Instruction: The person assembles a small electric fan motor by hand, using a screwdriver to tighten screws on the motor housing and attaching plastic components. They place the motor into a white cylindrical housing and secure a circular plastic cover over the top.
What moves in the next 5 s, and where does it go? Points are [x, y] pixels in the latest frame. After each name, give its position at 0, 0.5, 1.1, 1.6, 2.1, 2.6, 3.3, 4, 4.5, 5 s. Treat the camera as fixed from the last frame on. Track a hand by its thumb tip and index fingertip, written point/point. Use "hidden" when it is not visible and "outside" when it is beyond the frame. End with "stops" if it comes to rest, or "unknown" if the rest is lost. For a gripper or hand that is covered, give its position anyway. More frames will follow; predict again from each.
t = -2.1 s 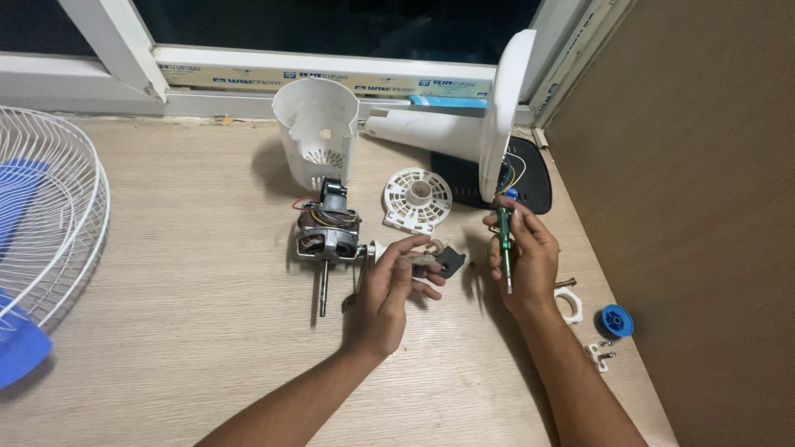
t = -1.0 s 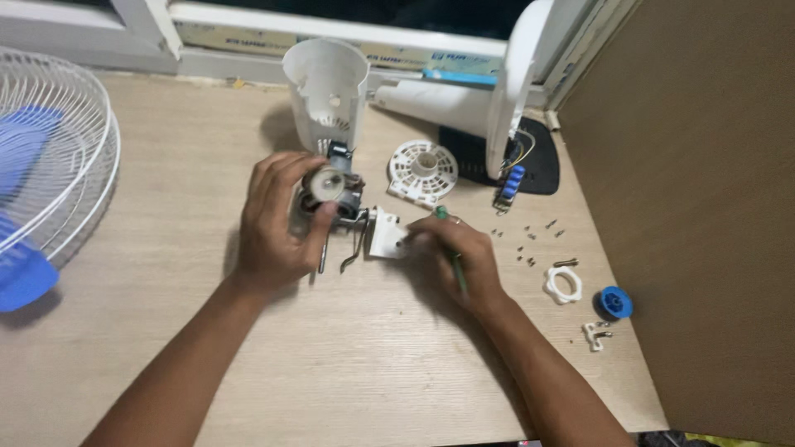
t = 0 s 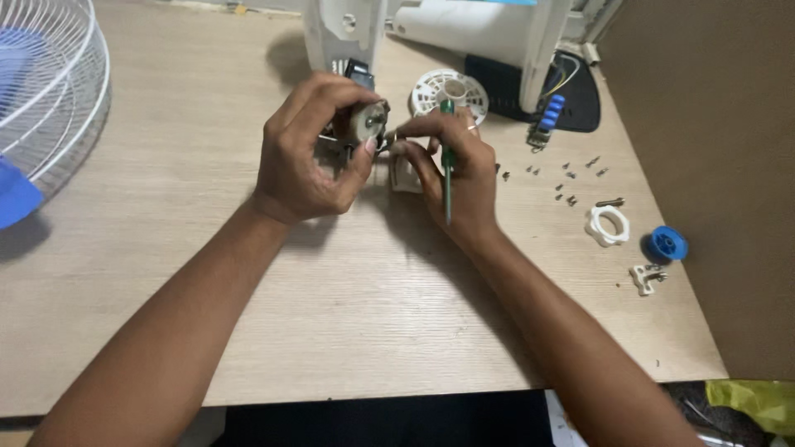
green screwdriver: [447, 159] [459, 156] [460, 160] [450, 168] [547, 145] [532, 155] [498, 160] [493, 159] [490, 158] [481, 161]
fan motor with white bracket: [344, 127] [344, 127] [344, 127] [344, 127] [344, 127] [344, 127] [355, 138] [350, 121] stops
round off-white plastic gear: [369, 123] [397, 138] [405, 149] [387, 148] [375, 132] [373, 139] [386, 146] [399, 163] stops
small dark screw: [506, 176] [506, 176] [506, 176] [506, 176] [506, 176] [505, 183] [413, 156] stops
left hand: [361, 136]/[366, 102] [408, 158]/[408, 117] [411, 170]/[418, 137] [402, 140]/[395, 131] [385, 129]/[387, 111] [384, 141]/[390, 123] [392, 150]/[398, 127] [411, 167]/[416, 142] stops
right hand: [401, 147]/[406, 137] [414, 140]/[416, 128] [418, 145]/[420, 135] [419, 158]/[407, 134] [518, 161]/[512, 145] [512, 179]/[508, 170] [423, 166]/[420, 155] [421, 164]/[424, 161] [422, 163]/[421, 153] [418, 159]/[416, 155]

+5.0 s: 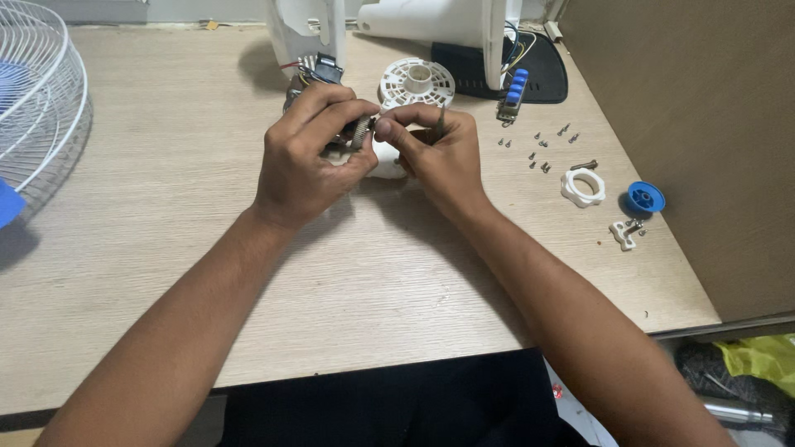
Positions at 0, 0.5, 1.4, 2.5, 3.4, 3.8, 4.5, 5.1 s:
green screwdriver: [441, 124] [436, 119] [414, 120] [411, 118] [409, 122] [400, 117] [407, 119] [404, 125]
round off-white plastic gear: [360, 130] [349, 125] [334, 118] stops
small dark screw: [374, 125] [369, 120] [352, 112] stops
left hand: [372, 135]/[372, 110] [364, 125]/[362, 105] [344, 120]/[346, 99] stops
right hand: [379, 128]/[378, 126] [380, 116]/[380, 121] [401, 134]/[388, 100] [396, 124]/[397, 109] [394, 140]/[400, 111] [401, 121]/[397, 107] [398, 127]/[399, 110] [389, 130]/[400, 119]

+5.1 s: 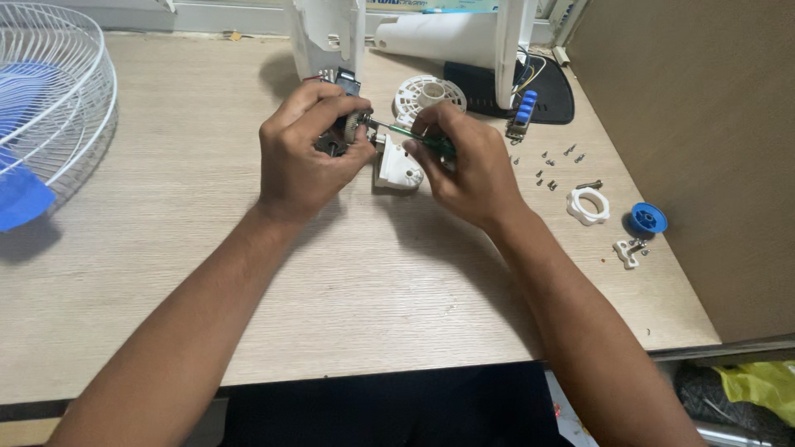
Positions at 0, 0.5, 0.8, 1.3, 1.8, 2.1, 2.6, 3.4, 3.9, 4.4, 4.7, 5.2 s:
right hand: [404, 141]/[415, 131] [420, 128]/[418, 138] [403, 147]/[418, 139] [416, 127]/[418, 148] [409, 131]/[419, 127] [411, 137]/[415, 139] [406, 140]/[417, 134] [406, 145]/[422, 138] [415, 132]/[414, 132] [403, 140]/[407, 128] [412, 142]/[408, 137] [416, 134]/[414, 154]

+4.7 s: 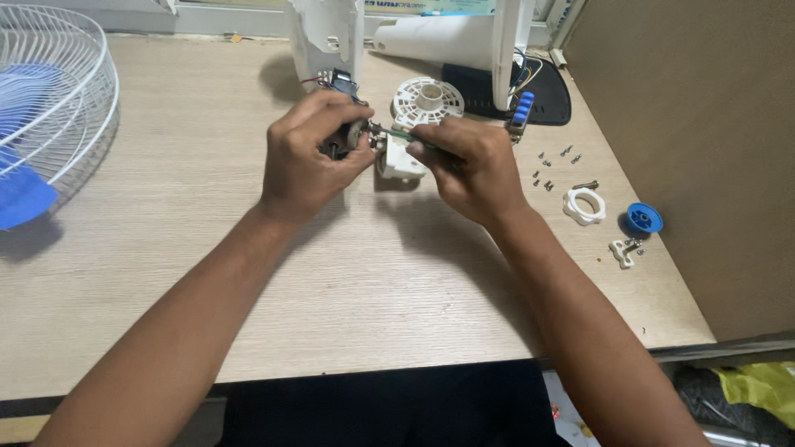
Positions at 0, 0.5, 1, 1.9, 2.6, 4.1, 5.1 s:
green screwdriver: [416, 139] [409, 142] [414, 139] [463, 107] [471, 106] [431, 153] [424, 166]
round off-white plastic gear: [355, 133] [354, 132] [358, 138] [368, 160] [353, 183] [353, 175] [362, 187]
left hand: [372, 137]/[368, 112] [366, 134]/[366, 111] [373, 142]/[371, 115] [382, 179]/[375, 158] [368, 134]/[355, 125] [353, 178]/[354, 130] [365, 154]/[351, 142]
right hand: [414, 144]/[411, 139] [418, 136]/[417, 156] [415, 139]/[416, 138] [461, 102]/[453, 133] [464, 108]/[460, 125] [394, 188]/[411, 143] [395, 198]/[415, 158]

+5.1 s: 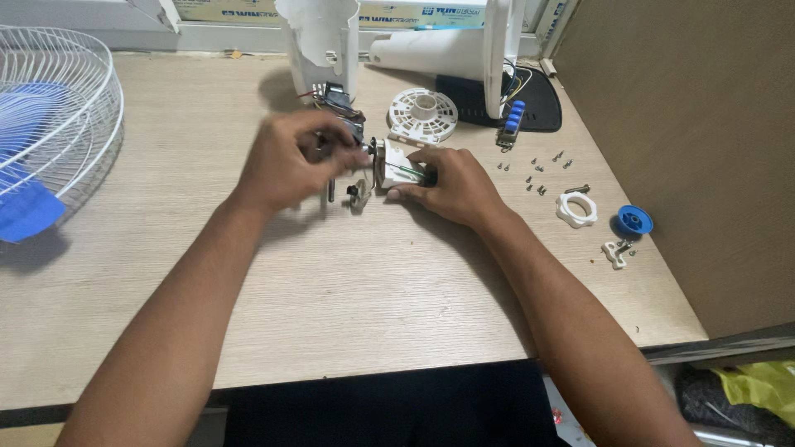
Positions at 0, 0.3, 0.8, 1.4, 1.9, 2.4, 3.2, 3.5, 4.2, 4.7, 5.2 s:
green screwdriver: [417, 173] [417, 174] [459, 110] [507, 119] [502, 120] [497, 130] [489, 129] stops
left hand: [361, 162]/[348, 150] [318, 100]/[303, 97] [313, 111]/[302, 117] [326, 126]/[302, 114] [321, 125]/[305, 111] [321, 117]/[307, 108] [322, 117]/[306, 113] [319, 116]/[306, 115] [310, 114]/[304, 114] [331, 120]/[298, 111] [318, 118]/[307, 118]
right hand: [390, 204]/[409, 165] [389, 204]/[408, 158] [454, 118]/[448, 119] [499, 101]/[485, 115] [490, 101]/[469, 118] [484, 103]/[464, 120] [475, 103]/[457, 122] stops

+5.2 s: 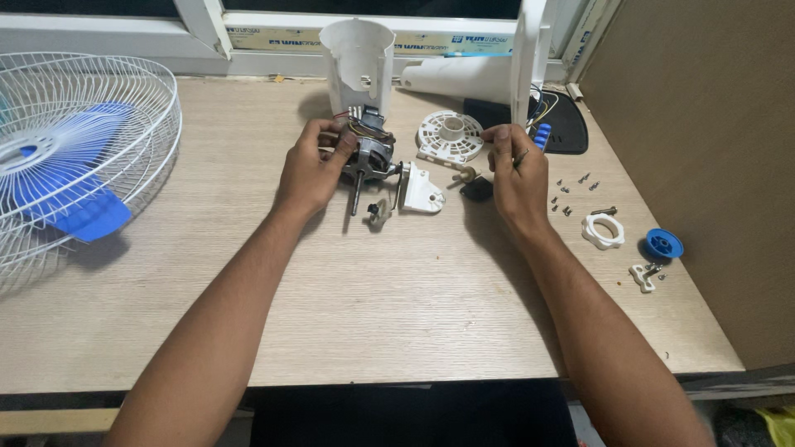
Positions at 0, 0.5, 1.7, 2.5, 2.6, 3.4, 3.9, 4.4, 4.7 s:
green screwdriver: [515, 151] [515, 152] [489, 158] [485, 175] [482, 175] [463, 209] [452, 230] [461, 233] [461, 233]
left hand: [354, 136]/[342, 136] [340, 133]/[336, 131] [334, 128]/[335, 125] [341, 134]/[345, 122] [340, 134]/[340, 121] [336, 122]/[334, 129] [362, 141]/[334, 125] [376, 170]/[347, 121] [369, 172]/[349, 123]
right hand: [501, 127]/[483, 143] [499, 126]/[481, 142] [473, 140]/[457, 152] [458, 153]/[442, 155] [456, 157]/[442, 157] [429, 211]/[431, 206] [428, 224]/[429, 208] [428, 204]/[430, 198] [443, 180]/[442, 178]

